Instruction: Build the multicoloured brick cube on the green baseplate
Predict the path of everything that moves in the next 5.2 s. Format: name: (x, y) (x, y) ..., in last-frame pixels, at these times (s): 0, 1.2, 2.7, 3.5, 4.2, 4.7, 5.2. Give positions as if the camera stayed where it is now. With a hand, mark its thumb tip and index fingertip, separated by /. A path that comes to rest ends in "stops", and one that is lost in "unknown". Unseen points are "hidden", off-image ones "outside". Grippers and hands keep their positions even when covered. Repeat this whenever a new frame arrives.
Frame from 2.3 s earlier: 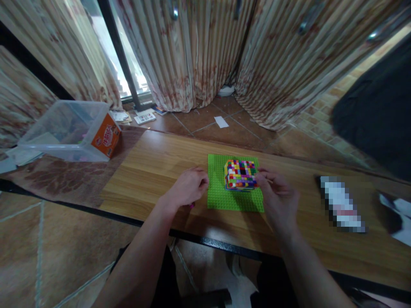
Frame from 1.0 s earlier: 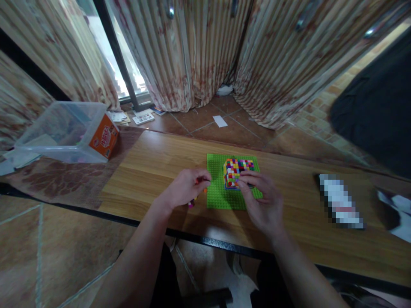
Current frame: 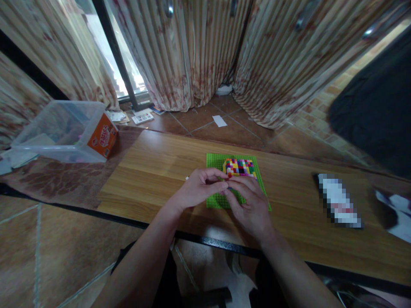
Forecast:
left hand: (229, 186)/(230, 183) (229, 187)/(230, 187) (221, 181)/(224, 183) (217, 180)/(220, 183) (213, 178)/(216, 181) (194, 164)/(196, 163) (194, 165)/(196, 165)
right hand: (225, 190)/(223, 186) (230, 187)/(225, 183) (253, 178)/(252, 175) (239, 182)/(239, 183) (239, 182)/(238, 184) (209, 196)/(204, 194) (204, 193)/(200, 194)

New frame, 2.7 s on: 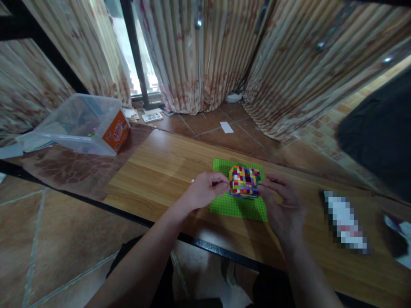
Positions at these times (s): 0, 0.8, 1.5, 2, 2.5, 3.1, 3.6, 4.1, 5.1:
small orange brick: hidden hidden hidden (209, 195) (208, 195) (226, 190) hidden hidden hidden
left hand: (228, 187)/(230, 189) (224, 186)/(226, 189) (220, 183)/(223, 186) (203, 167)/(205, 167) (202, 168)/(204, 168) (227, 189)/(227, 187) (234, 191)/(235, 189) (238, 192)/(242, 190) (242, 189)/(237, 176)
right hand: (261, 187)/(260, 184) (246, 191)/(245, 191) (245, 190)/(244, 192) (214, 200)/(210, 198) (209, 197)/(205, 198) (226, 194)/(222, 188) (277, 180)/(273, 180) (272, 180)/(267, 180) (256, 177)/(257, 169)

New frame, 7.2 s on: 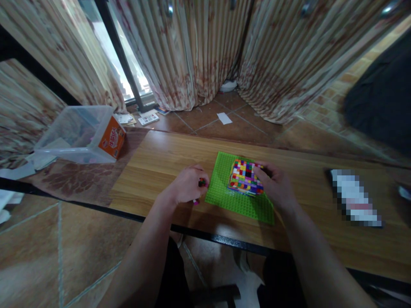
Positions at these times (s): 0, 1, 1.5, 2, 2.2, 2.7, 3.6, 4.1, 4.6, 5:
left hand: (205, 188)/(208, 189) (234, 184)/(234, 188) (233, 185)/(233, 185) (234, 187)/(235, 180) (235, 186)/(235, 180) (236, 181)/(235, 182) (238, 181)/(234, 180) (240, 184)/(239, 173) (224, 169)/(227, 165) (189, 150)/(191, 152)
right hand: (253, 168)/(251, 165) (254, 167)/(251, 164) (254, 167)/(250, 165) (254, 167)/(251, 164) (253, 167)/(250, 164) (254, 167)/(250, 165) (254, 167)/(250, 165) (260, 172)/(258, 174) (261, 172)/(257, 181) (219, 191)/(220, 175)

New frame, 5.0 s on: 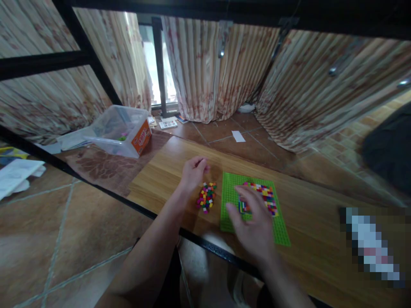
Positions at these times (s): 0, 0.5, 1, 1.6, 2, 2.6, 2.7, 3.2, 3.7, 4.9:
bunch of small loose bricks: (206, 197) (201, 187) hidden hidden hidden hidden hidden (199, 173) (184, 177) (176, 173)
left hand: (209, 160)/(210, 162) (202, 160)/(205, 161) (189, 157)/(190, 154) (189, 159)/(188, 156) (187, 163)/(187, 160) (186, 164)/(193, 166) (186, 163)/(194, 167) (185, 164)/(195, 166) (185, 164)/(184, 168) (175, 162)/(174, 161)
right hand: (234, 204)/(236, 189) (192, 194)/(196, 181) (181, 172)/(178, 169) (182, 176)/(182, 176) (185, 179)/(184, 176) (189, 170)/(188, 175) (191, 168)/(189, 175) (210, 155)/(201, 169) (185, 153)/(184, 165) (190, 185)/(194, 187)

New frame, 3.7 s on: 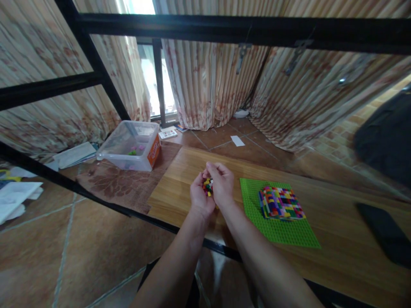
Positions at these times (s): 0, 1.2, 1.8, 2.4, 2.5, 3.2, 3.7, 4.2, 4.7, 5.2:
bunch of small loose bricks: (208, 187) (195, 183) (201, 184) (212, 186) (209, 186) (209, 185) (197, 181) (224, 187) (261, 188) (266, 189)
left hand: (205, 173)/(206, 178) (193, 172)/(194, 171) (200, 174)/(201, 173) (210, 174)/(213, 174) (211, 173)/(214, 175) (205, 174)/(208, 171) (193, 167)/(195, 172) (222, 172)/(225, 176) (261, 174)/(263, 184) (274, 176)/(267, 187)
right hand: (209, 162)/(208, 174) (209, 194)/(212, 196) (210, 195)/(212, 196) (217, 163)/(217, 178) (211, 164)/(212, 178) (230, 151)/(225, 154) (211, 201)/(209, 202) (296, 183)/(287, 177) (302, 187)/(295, 186) (296, 189)/(289, 188)

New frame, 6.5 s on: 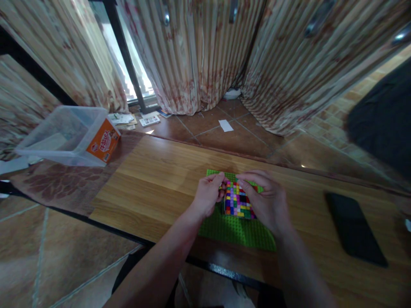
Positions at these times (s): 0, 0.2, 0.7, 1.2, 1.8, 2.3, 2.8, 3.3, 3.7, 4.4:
bunch of small loose bricks: (222, 188) (222, 188) (221, 188) (218, 186) (217, 193) (219, 186) (217, 193) (214, 183) (212, 185) (216, 188)
small white brick: hidden hidden hidden hidden (219, 184) (231, 179) (232, 183) (254, 177) (246, 179) (233, 182)
left hand: (227, 171)/(227, 183) (227, 171)/(226, 184) (226, 172)/(225, 185) (221, 167)/(225, 182) (223, 166)/(230, 181) (227, 171)/(228, 183) (233, 179)/(227, 191) (222, 170)/(220, 180) (220, 171)/(218, 180) (223, 174)/(223, 184)
right hand: (240, 181)/(234, 180) (233, 180)/(226, 182) (231, 182)/(223, 184) (236, 181)/(231, 175) (223, 187)/(215, 182) (232, 182)/(230, 180) (230, 186)/(226, 182) (249, 180)/(248, 172) (247, 180)/(241, 178) (232, 182)/(231, 181)

